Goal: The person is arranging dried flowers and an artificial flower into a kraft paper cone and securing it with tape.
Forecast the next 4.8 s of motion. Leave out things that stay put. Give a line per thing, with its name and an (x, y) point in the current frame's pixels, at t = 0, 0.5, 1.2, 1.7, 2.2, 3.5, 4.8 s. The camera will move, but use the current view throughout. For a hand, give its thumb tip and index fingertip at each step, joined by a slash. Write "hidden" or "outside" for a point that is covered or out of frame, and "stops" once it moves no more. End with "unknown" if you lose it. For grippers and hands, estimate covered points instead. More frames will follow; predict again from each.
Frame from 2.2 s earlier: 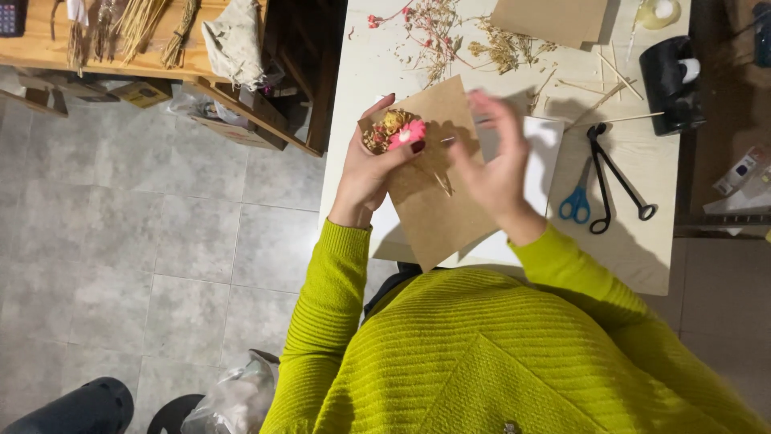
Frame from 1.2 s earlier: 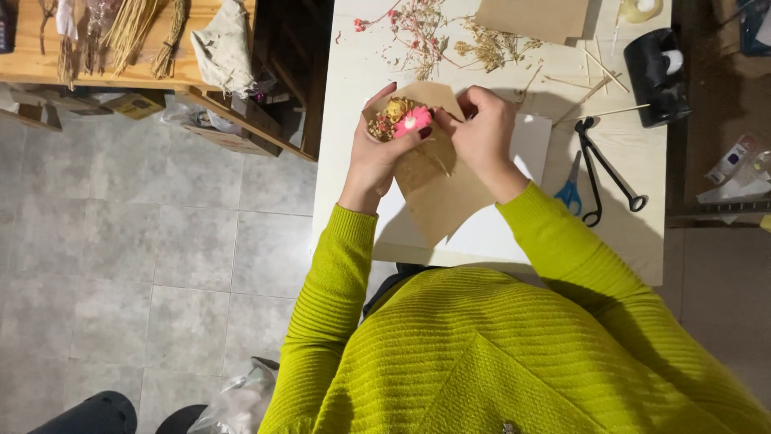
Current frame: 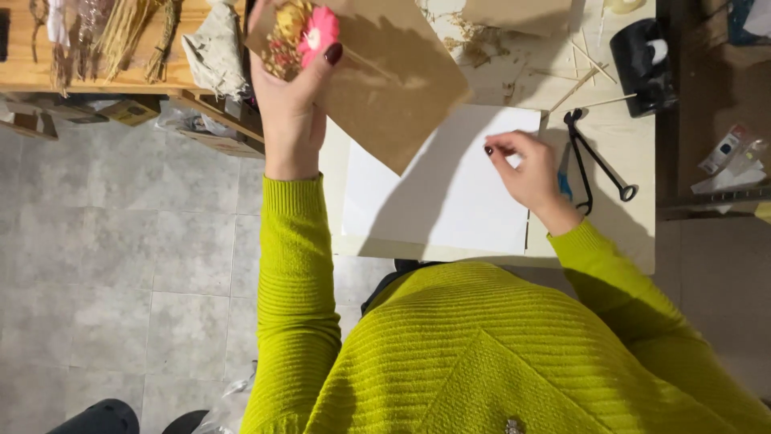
kraft paper sheet: (373, 75) (423, 140) (386, 162) (413, 139) (421, 145) (436, 172) (424, 170)
pink flower bunch with dried sprigs: (308, 41) (386, 93) (391, 100) (367, 90) (364, 116) (386, 149) (401, 151)
yellow dried flower: (290, 20) (376, 73) (376, 83) (355, 82) (360, 112) (380, 146) hidden
left hand: (333, 53)/outside (409, 111)/(371, 37) (421, 117)/(358, 47) (388, 93)/(342, 55) (377, 108)/(353, 102) (402, 143)/(374, 135) (371, 163)/(377, 145)
right hand: (491, 148)/(488, 141) (455, 90)/(461, 83) (424, 125)/(431, 122) (402, 206)/(413, 170) (438, 194)/(442, 194) (436, 231)/(444, 203) (428, 162)/(423, 153)

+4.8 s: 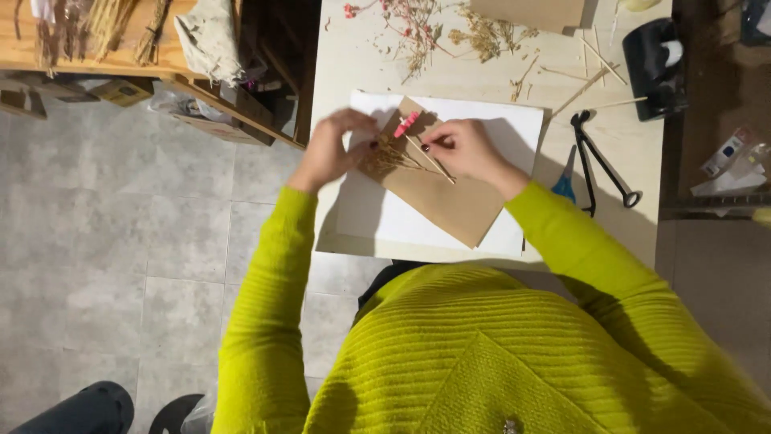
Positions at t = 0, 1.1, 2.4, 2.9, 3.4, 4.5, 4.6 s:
kraft paper sheet: (440, 181) (440, 181) (440, 181) (440, 181) (440, 181) (442, 158) (442, 158)
pink flower bunch with dried sprigs: (401, 137) (394, 159) (392, 157) (390, 151) stops
left hand: (370, 149)/(377, 130) (377, 173)/(381, 138) (390, 185)/(385, 131) (405, 220)/(411, 213) (434, 224)/(433, 202) (441, 221)/(435, 195) (440, 216)/(435, 194)
right hand: (429, 149)/(424, 140) (418, 171)/(416, 164) (419, 185)/(422, 185) (482, 145)/(489, 144) (476, 244)/(476, 207) (471, 233)/(475, 204) (471, 240)/(475, 203)

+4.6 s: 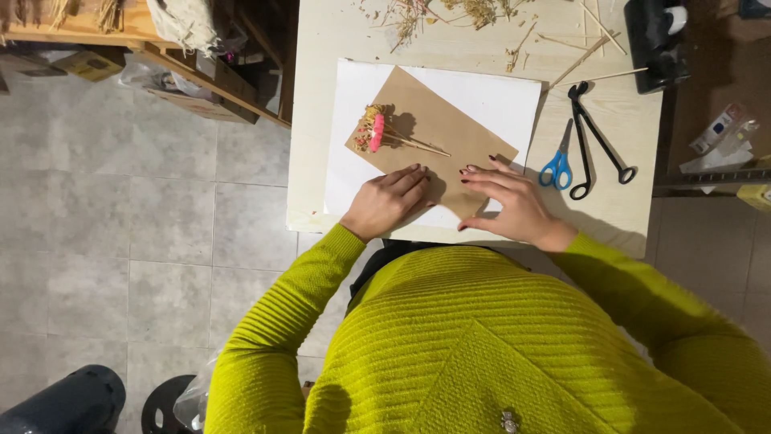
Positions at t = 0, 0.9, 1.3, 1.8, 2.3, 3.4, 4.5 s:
kraft paper sheet: (432, 147) (426, 126) (432, 127) (442, 152) (440, 155) (433, 171) (435, 162)
pink flower bunch with dried sprigs: (376, 133) (376, 144) (378, 145) (381, 137) (381, 137) (384, 147) (386, 141)
left hand: (429, 202)/(423, 179) (379, 161)/(389, 121) (381, 157)/(390, 124) (387, 160)/(367, 86) (382, 167)/(365, 91) (386, 166)/(393, 124) (361, 139)/(368, 108)
right hand: (460, 226)/(465, 188) (488, 148)/(492, 142) (464, 81)/(451, 79) (427, 105)/(432, 98) (425, 107)/(427, 103) (419, 145)/(419, 143) (429, 156)/(425, 137)

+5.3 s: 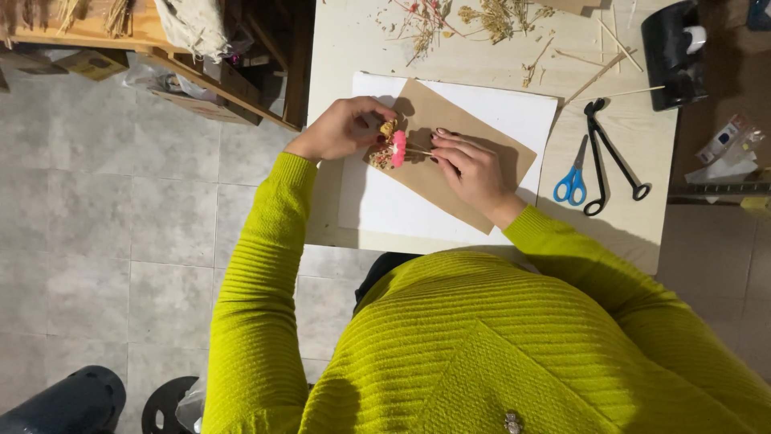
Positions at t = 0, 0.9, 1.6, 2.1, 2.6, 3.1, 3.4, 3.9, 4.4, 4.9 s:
yellow dried flower: (388, 128) (353, 110) (358, 45) stops
small dried flower sprig: hidden (376, 116) (367, 126) (367, 123) (381, 135) hidden hidden hidden hidden hidden
left hand: (373, 139)/(392, 118) (349, 123)/(361, 98) (346, 127)/(347, 104) (353, 118)/(356, 115) (372, 129)/(376, 127) (385, 138)/(383, 132) (377, 135)/(383, 125) (369, 170)/(372, 156) (371, 153)/(375, 144) (374, 150)/(378, 136)

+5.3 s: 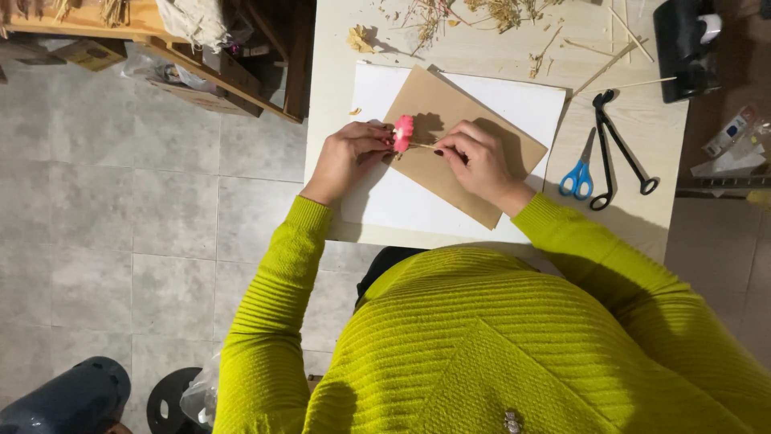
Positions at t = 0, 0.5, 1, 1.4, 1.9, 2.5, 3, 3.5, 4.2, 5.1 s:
kraft paper sheet: (448, 154) (448, 154) (448, 154) (448, 154) (448, 154) (448, 154) (440, 149) (435, 151) (440, 181) (452, 168)
pink flower bunch with dried sprigs: (401, 136) (397, 135) (398, 138) (397, 134) (398, 131) (397, 126) (385, 129) (385, 129) (398, 125) (399, 123)
left hand: (381, 158)/(387, 146) (383, 156)/(374, 128) (401, 160)/(411, 112) (401, 160)/(408, 111) (402, 146)/(402, 109) (396, 147)/(391, 95) (378, 193)/(380, 177) (393, 202)/(394, 174) (398, 147)/(404, 85) (399, 148)/(404, 106)
right hand: (443, 148)/(440, 145) (438, 150)/(434, 147) (430, 173)/(428, 137) (440, 150)/(433, 127) (468, 131)/(465, 122) (465, 147)/(467, 139) (431, 81)/(437, 63) (427, 86)/(433, 74) (432, 111)/(433, 108) (440, 164)/(434, 128)

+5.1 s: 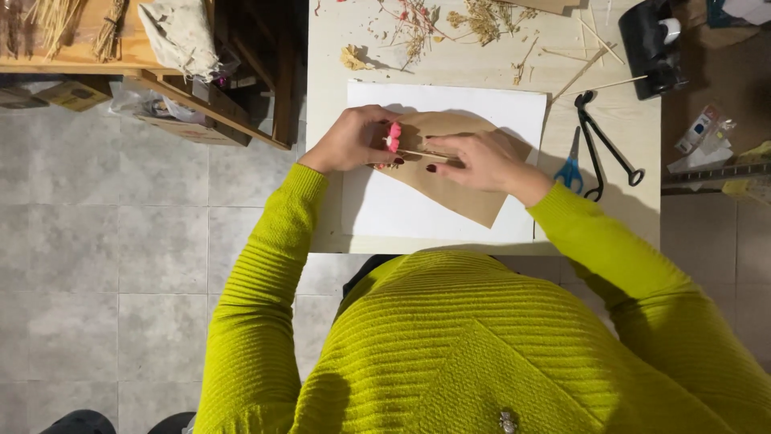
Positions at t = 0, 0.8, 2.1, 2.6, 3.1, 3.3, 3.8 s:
kraft paper sheet: (453, 169) (457, 165) (469, 133) (469, 153) (446, 124) (443, 113) (457, 112)
pink flower bunch with dried sprigs: (394, 139) (391, 140) (472, 53) (449, 80) (396, 46) (389, 50) (376, 57)
left hand: (395, 161)/(398, 123) (396, 166)/(399, 123) (470, 75)/outside (425, 111)/(442, 83) (372, 68)/(403, 44) (357, 66)/(400, 43) (378, 67)/(381, 33)
right hand: (435, 175)/(427, 142) (444, 154)/(436, 104) (470, 131)/(450, 92) (478, 131)/(425, 119) (484, 194)/(493, 112) (436, 216)/(445, 169) (464, 194)/(450, 177)

